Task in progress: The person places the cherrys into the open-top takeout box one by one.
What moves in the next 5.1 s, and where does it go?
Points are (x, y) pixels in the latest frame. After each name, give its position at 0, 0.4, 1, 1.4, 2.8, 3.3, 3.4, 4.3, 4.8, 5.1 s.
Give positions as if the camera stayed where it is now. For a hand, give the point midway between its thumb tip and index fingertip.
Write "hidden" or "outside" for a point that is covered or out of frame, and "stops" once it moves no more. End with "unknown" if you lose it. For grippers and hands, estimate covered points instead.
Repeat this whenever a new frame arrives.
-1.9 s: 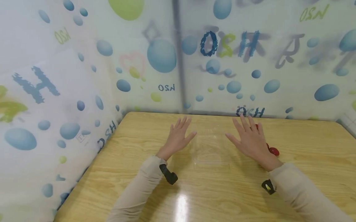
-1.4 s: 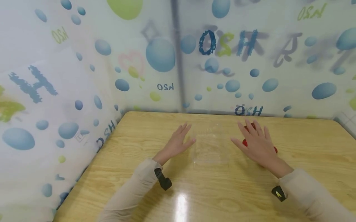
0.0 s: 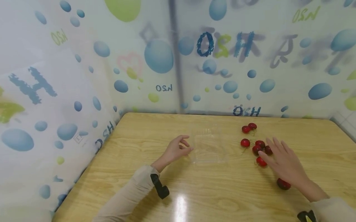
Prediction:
red cherry: (284, 184) (284, 184) (284, 184) (284, 184) (284, 184) (284, 184) (284, 184) (284, 185) (280, 182) (278, 179)
right hand: (261, 145) (267, 147) (277, 153) (283, 156) (289, 177) (287, 179) (288, 178) (288, 179) stops

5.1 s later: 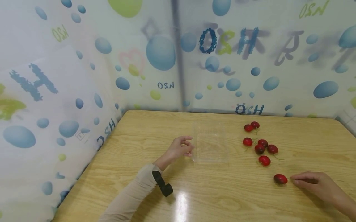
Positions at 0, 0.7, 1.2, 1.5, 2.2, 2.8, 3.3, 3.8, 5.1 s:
red cherry: (280, 179) (277, 165) (266, 154) (257, 150) (229, 145) (220, 141) (215, 136) (210, 134) (203, 138)
right hand: (291, 181) (288, 173) (277, 162) (268, 158) (240, 152) (228, 146) (222, 137) (216, 133) (207, 131)

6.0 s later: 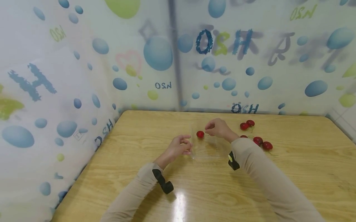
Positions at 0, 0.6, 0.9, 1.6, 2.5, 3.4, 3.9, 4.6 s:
right hand: (203, 131) (204, 128) (204, 129) (212, 126) (234, 118) (263, 136) (269, 147) (273, 153)

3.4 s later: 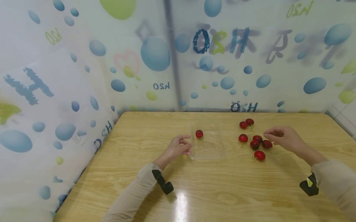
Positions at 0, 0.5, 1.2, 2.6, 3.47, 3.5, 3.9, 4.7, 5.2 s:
red cherry: (267, 144) (267, 144) (267, 144) (267, 144) (267, 144) (267, 144) (268, 143) (267, 139) (253, 135)
right hand: (262, 135) (268, 145) (272, 152) (271, 154) (272, 154) (272, 154) (274, 151) (275, 146) (262, 141)

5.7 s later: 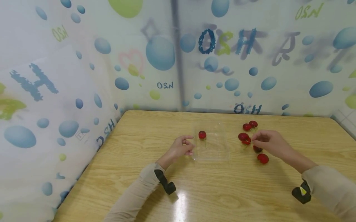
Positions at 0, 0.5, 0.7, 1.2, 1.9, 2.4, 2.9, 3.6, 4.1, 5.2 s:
red cherry: (243, 137) (229, 133) (225, 133) (218, 132) (218, 137) (213, 138) (208, 137) (204, 138) (205, 140) (202, 145)
right hand: (249, 142) (235, 139) (230, 138) (225, 137) (215, 134) (209, 133) (205, 130) (201, 129) (202, 131) (205, 127)

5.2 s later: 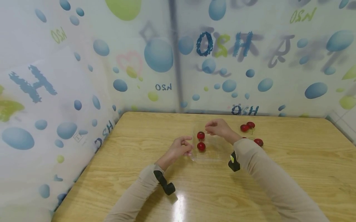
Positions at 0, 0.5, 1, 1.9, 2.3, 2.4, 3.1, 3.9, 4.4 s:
right hand: (203, 128) (208, 123) (213, 121) (236, 127) (242, 137) (244, 140) (247, 156) (251, 161) (254, 163)

